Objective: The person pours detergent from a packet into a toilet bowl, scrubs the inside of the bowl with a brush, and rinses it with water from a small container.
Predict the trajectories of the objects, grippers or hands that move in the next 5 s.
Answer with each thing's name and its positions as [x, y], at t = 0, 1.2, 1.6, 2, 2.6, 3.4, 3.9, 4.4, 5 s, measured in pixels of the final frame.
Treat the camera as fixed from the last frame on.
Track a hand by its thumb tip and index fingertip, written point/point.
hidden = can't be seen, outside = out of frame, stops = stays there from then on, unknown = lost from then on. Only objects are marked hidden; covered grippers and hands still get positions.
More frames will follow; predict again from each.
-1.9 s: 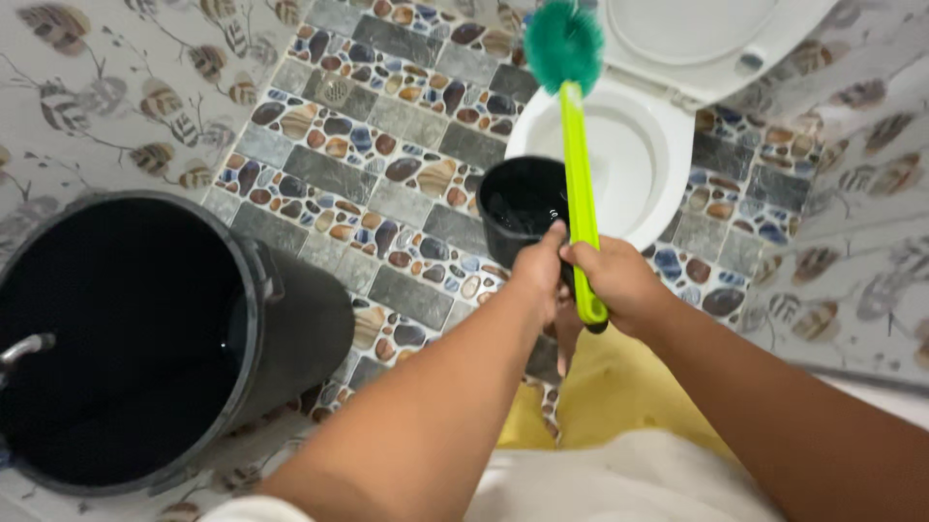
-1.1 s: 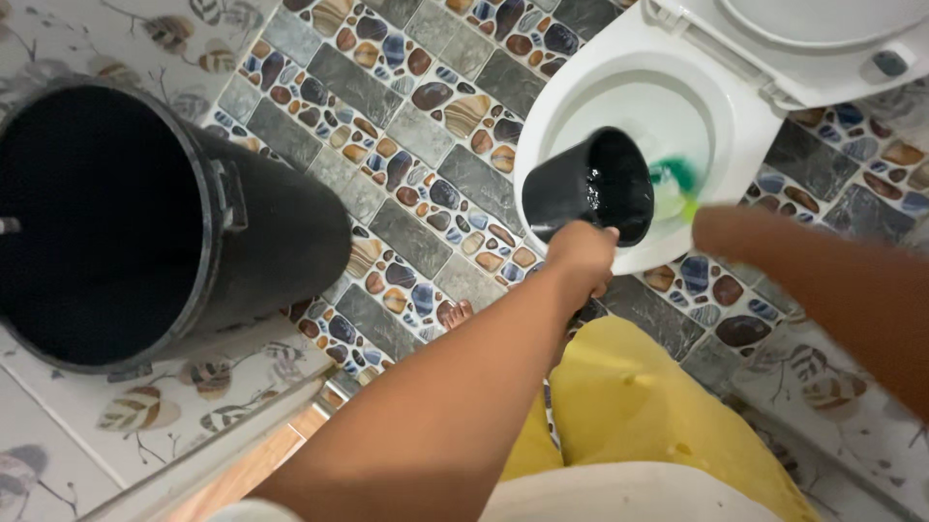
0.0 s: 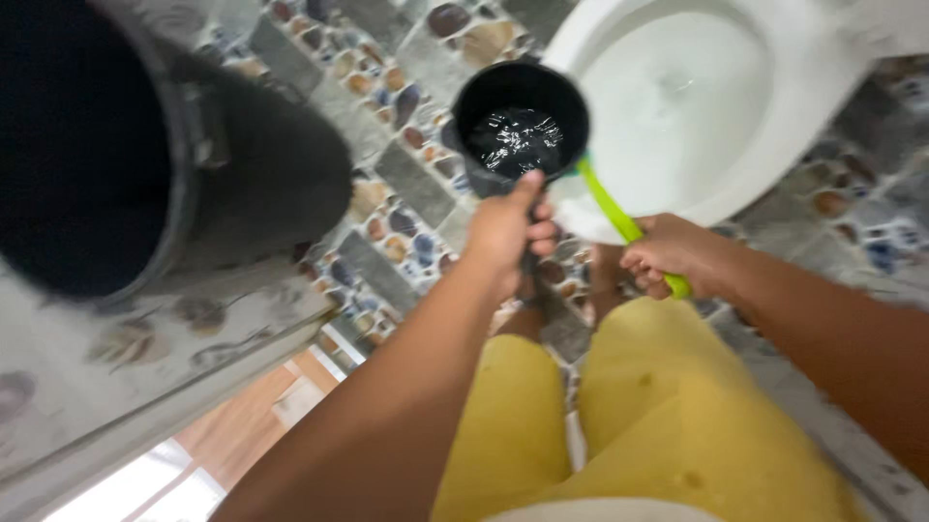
black plastic water dipper: [518, 141] [545, 129] [544, 122] [550, 123] [553, 134] [542, 158] [550, 161] [528, 159] [531, 174]
green toilet brush with lime handle: [607, 203] [624, 185] [624, 178] [620, 204] [674, 175] [699, 155] [712, 176] [685, 212] [684, 179]
left hand: [538, 180]/[542, 209] [556, 162]/[569, 184] [554, 155]/[569, 176] [561, 156]/[577, 178] [563, 166]/[579, 186] [552, 189]/[563, 213] [561, 194]/[574, 217] [536, 189]/[549, 214] [541, 201]/[554, 225]
right hand: [634, 248]/[625, 242] [639, 239]/[638, 240] [638, 230]/[635, 220] [644, 250]/[638, 244] [712, 231]/[697, 219] [738, 196]/[728, 181] [769, 184]/[737, 169] [729, 237]/[702, 210] [736, 199]/[709, 171]

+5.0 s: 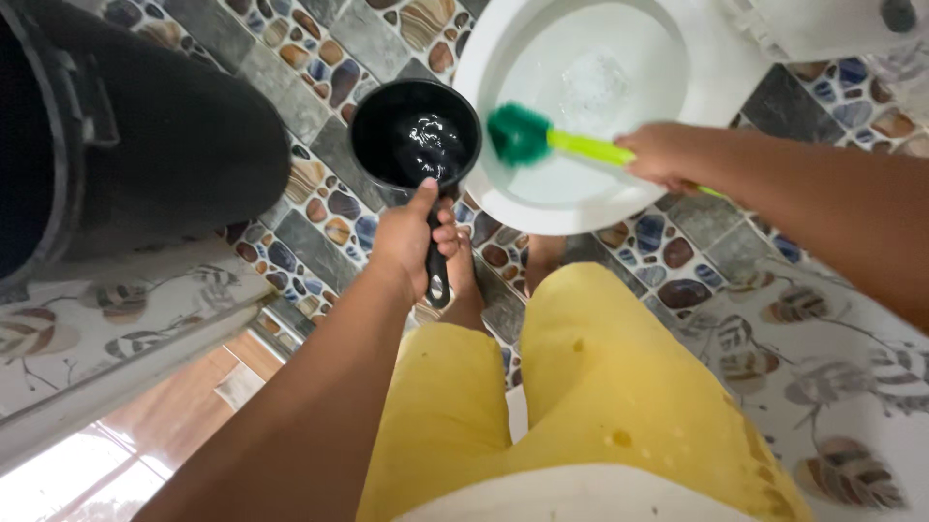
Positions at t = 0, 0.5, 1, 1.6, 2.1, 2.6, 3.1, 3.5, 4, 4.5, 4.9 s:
black plastic water dipper: [417, 149] [423, 148] [411, 154] [386, 151] [408, 94] outside outside outside outside outside outside
green toilet brush with lime handle: [592, 148] [629, 135] [621, 165] [555, 163] [560, 98] [654, 96] [648, 170] [655, 152] [709, 129] [702, 135] [666, 150]
left hand: [431, 180]/[446, 205] [439, 183]/[450, 208] [425, 189]/[440, 213] [402, 182]/[415, 213] [416, 137]/[426, 165] [479, 29]/[471, 67] [534, 15]/[517, 55] [601, 19]/[570, 54] [630, 13]/[593, 38] [656, 8]/[616, 37] [665, 22]/[624, 59]
right hand: [640, 168]/[617, 139] [677, 122]/[658, 105] [654, 183]/[630, 177] [581, 220]/[567, 179] [565, 124]/[545, 142] [634, 139]/[629, 129] [629, 213]/[632, 203] [617, 177]/[622, 175] [670, 136]/[674, 151] [650, 158]/[667, 148] [608, 183]/[651, 166]

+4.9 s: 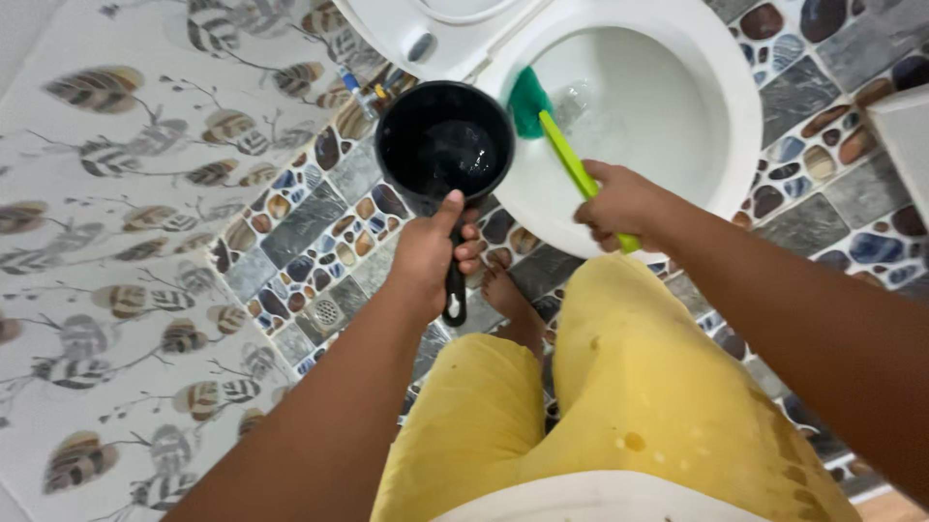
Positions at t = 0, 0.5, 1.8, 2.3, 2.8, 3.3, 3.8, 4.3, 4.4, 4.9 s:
black plastic water dipper: [446, 155] [447, 161] [416, 172] [425, 198] [417, 189] [391, 207] [396, 207] [413, 235] [415, 252] [502, 323]
green toilet brush with lime handle: [569, 157] [591, 133] [649, 93] [650, 170] [690, 161] [673, 152] [625, 148] [603, 208] [589, 206] [600, 216]
left hand: [457, 192]/[474, 216] [463, 197]/[479, 220] [438, 205]/[456, 226] [443, 232]/[455, 257] [439, 224]/[449, 253] [412, 241]/[425, 265] [417, 238]/[427, 267] [441, 257]/[460, 282] [445, 270]/[463, 286] [532, 336]/[556, 361]
right hand: [577, 216]/[583, 163] [599, 192]/[603, 145] [642, 147]/[648, 136] [647, 198]/[663, 193] [700, 197]/[717, 191] [679, 199]/[686, 196] [657, 192]/[657, 161] [659, 230]/[647, 219] [638, 220]/[626, 210] [673, 227]/[630, 224]

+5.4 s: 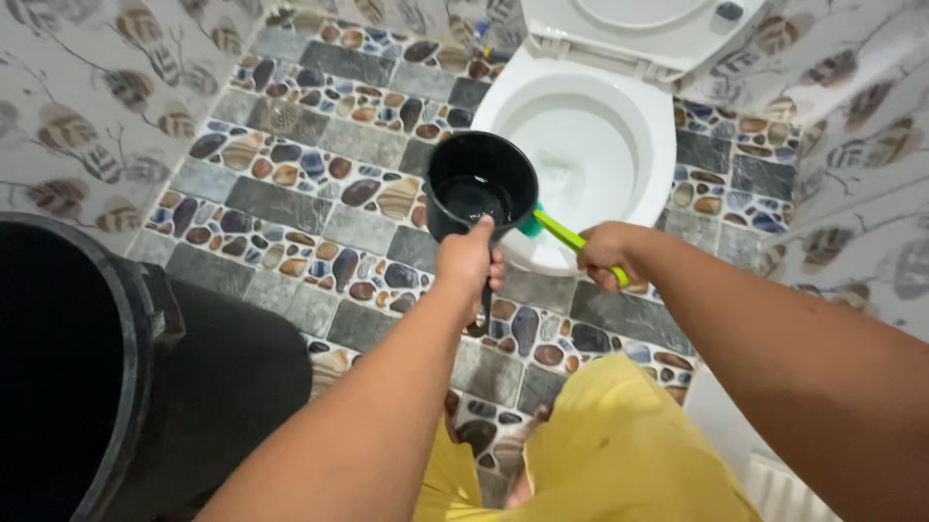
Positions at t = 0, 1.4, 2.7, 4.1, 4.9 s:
black plastic water dipper: [482, 193] [432, 223] [475, 208] [463, 201] [472, 199]
green toilet brush with lime handle: [563, 233] [551, 208] [566, 253] [562, 232] [608, 213]
left hand: [487, 215]/[494, 241] [445, 246]/[454, 272] [481, 235]/[493, 259] [473, 224]/[488, 243] [481, 221]/[495, 241]
right hand: [581, 252]/[581, 257] [570, 242]/[571, 228] [612, 279]/[597, 269] [587, 269]/[577, 253] [622, 226]/[629, 228]

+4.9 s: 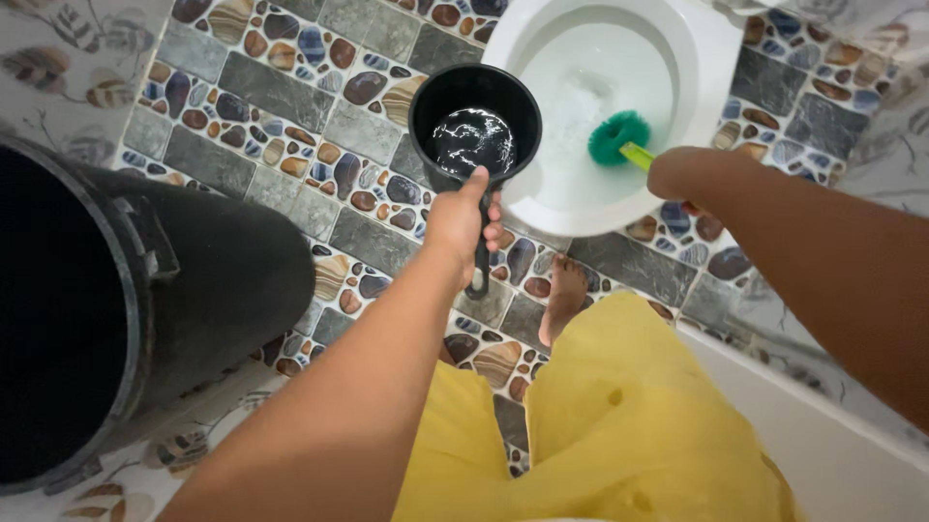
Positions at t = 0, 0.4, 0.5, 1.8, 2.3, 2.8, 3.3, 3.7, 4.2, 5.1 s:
black plastic water dipper: [475, 138] [488, 135] [469, 138] [467, 139] [447, 147] [445, 165] [475, 137] [472, 142] [501, 124] [509, 126]
green toilet brush with lime handle: [643, 160] [652, 116] [641, 108] [617, 139] [608, 193] [604, 171] [611, 153] [620, 172] [615, 163] [617, 162]
left hand: [482, 169]/[496, 199] [495, 169]/[508, 201] [478, 169]/[491, 199] [478, 176]/[490, 206] [456, 180]/[469, 209] [455, 194]/[469, 222] [478, 176]/[489, 204] [479, 177]/[490, 209] [508, 158]/[513, 192] [516, 163]/[525, 192]
right hand: [656, 180]/[663, 182] [671, 128]/[684, 128] [658, 129]/[672, 130] [618, 163]/[625, 165] [638, 230]/[624, 208] [628, 206]/[619, 190] [620, 199]/[623, 194] [649, 199]/[637, 191] [630, 194]/[630, 199] [633, 188]/[635, 199]

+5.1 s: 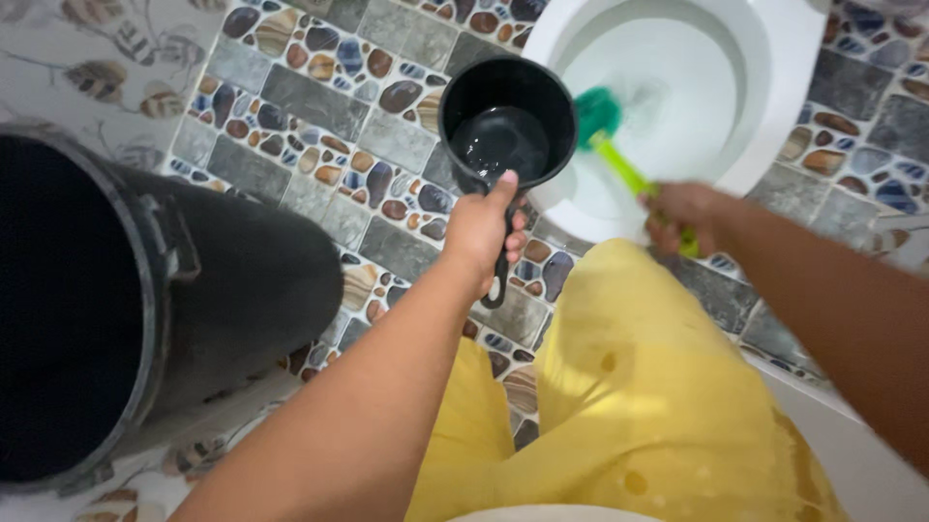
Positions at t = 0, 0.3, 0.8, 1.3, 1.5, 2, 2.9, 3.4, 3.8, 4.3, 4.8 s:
black plastic water dipper: [507, 138] [496, 146] [500, 140] [494, 138] [501, 137] [486, 146] [483, 129] [521, 66] outside outside outside
green toilet brush with lime handle: [627, 171] [634, 164] [634, 176] [632, 170] [650, 131] [645, 189] [644, 199] [665, 181] [682, 156] [678, 107] [674, 82]
left hand: [513, 175]/[523, 205] [503, 182]/[511, 213] [505, 177]/[514, 209] [501, 174]/[510, 205] [505, 172]/[515, 205] [494, 182]/[503, 214] [489, 169]/[496, 207] [529, 114]/[533, 156] [566, 19]/[551, 75] outside/[500, 22] outside/[509, 12]
right hand: [643, 198]/[646, 210] [644, 195]/[650, 201] [648, 201]/[652, 209] [653, 197]/[652, 202] [654, 160]/[656, 166] [668, 211]/[661, 219] [655, 234]/[662, 242] [674, 225]/[670, 228] [682, 211]/[678, 214] [701, 134]/[698, 140] [681, 126]/[678, 132]

